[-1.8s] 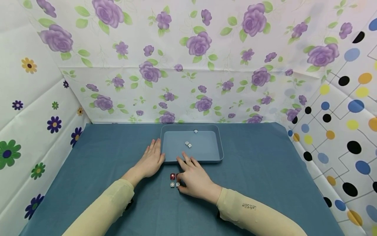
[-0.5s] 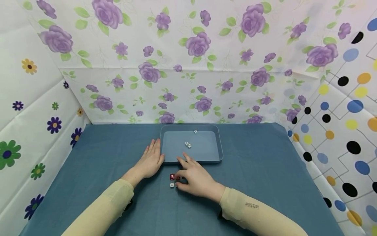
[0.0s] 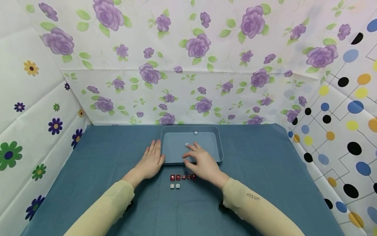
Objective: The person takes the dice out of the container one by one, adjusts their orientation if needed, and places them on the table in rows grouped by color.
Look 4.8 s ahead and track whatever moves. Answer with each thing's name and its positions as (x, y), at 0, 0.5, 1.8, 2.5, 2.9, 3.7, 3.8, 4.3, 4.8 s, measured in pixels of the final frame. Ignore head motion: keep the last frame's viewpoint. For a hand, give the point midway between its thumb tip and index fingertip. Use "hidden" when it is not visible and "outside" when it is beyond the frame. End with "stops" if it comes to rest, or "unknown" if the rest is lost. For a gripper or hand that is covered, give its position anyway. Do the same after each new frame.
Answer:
white die: (190, 147) (190, 147) (191, 150) (191, 150) (191, 150) (190, 155) (189, 156) (188, 165) (187, 177)
right hand: (182, 159) (188, 148) (189, 149) (189, 149) (190, 149) (188, 154) (188, 156) (186, 164) (184, 177)

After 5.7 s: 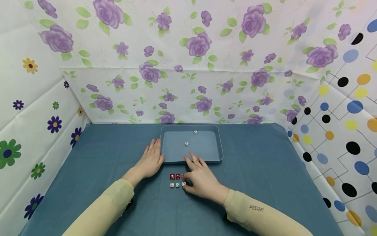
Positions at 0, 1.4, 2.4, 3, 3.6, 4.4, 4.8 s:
right hand: (181, 182) (181, 183) (181, 174) (186, 151) (185, 143) (186, 147) (186, 147)

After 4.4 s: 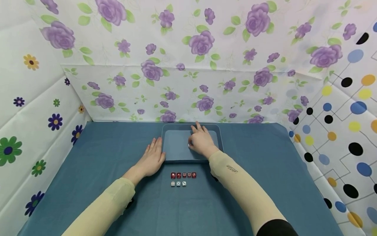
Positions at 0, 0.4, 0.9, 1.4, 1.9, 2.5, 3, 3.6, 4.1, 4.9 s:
white die: (190, 145) (190, 146) (189, 147) (189, 148) (188, 148) (189, 157) (191, 167) (192, 177) (190, 182) (189, 182)
right hand: (187, 146) (187, 146) (187, 145) (188, 149) (186, 149) (187, 157) (189, 167) (189, 176) (188, 181) (188, 181)

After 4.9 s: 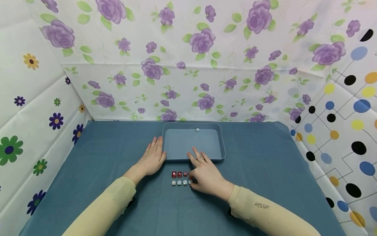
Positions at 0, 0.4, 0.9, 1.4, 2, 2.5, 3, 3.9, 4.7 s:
right hand: (188, 180) (189, 181) (188, 180) (187, 173) (195, 149) (196, 142) (198, 135) (198, 129) (199, 135)

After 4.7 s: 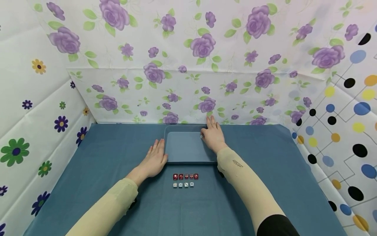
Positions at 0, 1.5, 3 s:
white die: (202, 136) (200, 152) (198, 182)
right hand: (200, 137) (198, 153) (195, 181)

